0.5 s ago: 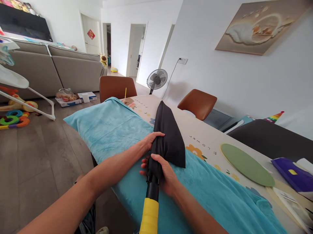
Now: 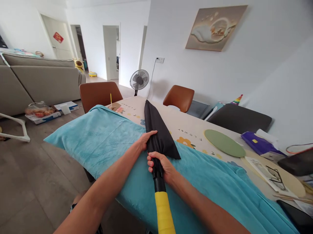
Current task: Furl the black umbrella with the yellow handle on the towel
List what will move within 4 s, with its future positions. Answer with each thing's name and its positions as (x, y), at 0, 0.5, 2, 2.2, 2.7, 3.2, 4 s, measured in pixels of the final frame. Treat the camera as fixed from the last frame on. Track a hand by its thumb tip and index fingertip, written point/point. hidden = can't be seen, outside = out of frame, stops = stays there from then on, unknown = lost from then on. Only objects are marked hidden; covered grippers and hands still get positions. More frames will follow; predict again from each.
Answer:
black umbrella with yellow handle: (155, 148) (158, 151) (161, 156) (162, 151) (161, 149) (160, 151) (158, 151)
right hand: (149, 154)/(150, 155) (151, 153)/(151, 156) (153, 155)/(154, 156) (154, 153)/(154, 156) (156, 150)/(156, 154) (161, 147)/(156, 154) (159, 149)/(158, 155)

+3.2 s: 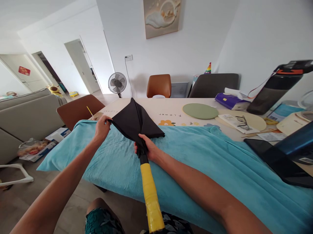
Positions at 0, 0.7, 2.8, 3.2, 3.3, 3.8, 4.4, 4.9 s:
left hand: (109, 122)/(112, 121) (113, 134)/(116, 136) unknown
right hand: (139, 134)/(136, 142) (138, 137)/(138, 142) (135, 134)/(133, 137) (136, 134)/(134, 137) (136, 134)/(134, 136) (135, 138)/(137, 140) (132, 139)/(134, 141) (130, 144)/(128, 147)

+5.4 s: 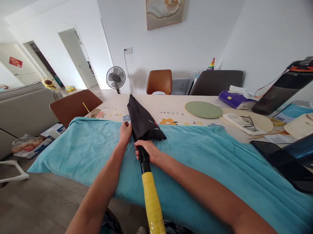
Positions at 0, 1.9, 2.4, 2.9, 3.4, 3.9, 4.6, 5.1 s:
left hand: (133, 122)/(132, 122) (115, 143)/(119, 140) (134, 141)/(136, 137) unknown
right hand: (135, 144)/(136, 145) (135, 140)/(137, 142) (138, 134)/(140, 136) (138, 133)/(139, 136) (140, 134)/(142, 135) (137, 139)/(137, 139) (134, 141)/(133, 143) (132, 144)/(133, 145)

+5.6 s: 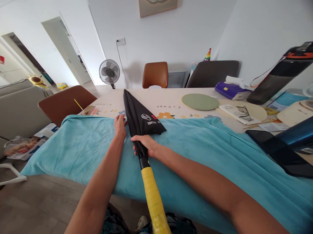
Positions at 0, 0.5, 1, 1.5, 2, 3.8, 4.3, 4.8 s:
left hand: (123, 114)/(123, 115) (156, 118)/(160, 115) (158, 123)/(161, 124) (143, 107)/(147, 104) (108, 130)/(110, 129) (130, 132)/(134, 130) unknown
right hand: (131, 138)/(134, 140) (133, 140)/(133, 140) (133, 134)/(134, 138) (132, 139)/(133, 140) (133, 135)/(135, 138) (133, 134)/(133, 139) (132, 130)/(133, 135) (131, 139)/(133, 141)

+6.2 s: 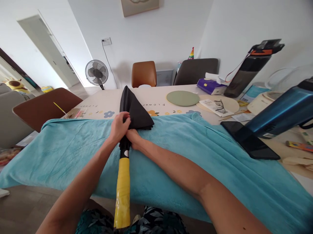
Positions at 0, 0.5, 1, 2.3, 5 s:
black umbrella with yellow handle: (126, 135) (125, 132) (126, 135) (125, 128) (122, 131)
left hand: (129, 119)/(130, 114) (150, 122)/(151, 119) (129, 106)/(133, 98) (108, 132)/(114, 128) (111, 116)/(110, 115)
right hand: (118, 130)/(118, 132) (124, 130)/(122, 130) (120, 131)/(122, 132) (120, 127)/(122, 128) (114, 136)/(116, 137)

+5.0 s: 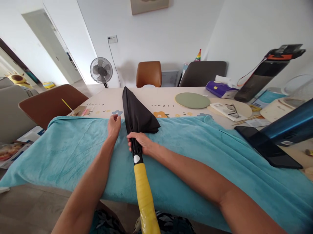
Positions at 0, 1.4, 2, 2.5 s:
left hand: (121, 116)/(119, 115) (153, 122)/(157, 124) (128, 108)/(131, 104) (98, 119)/(99, 117)

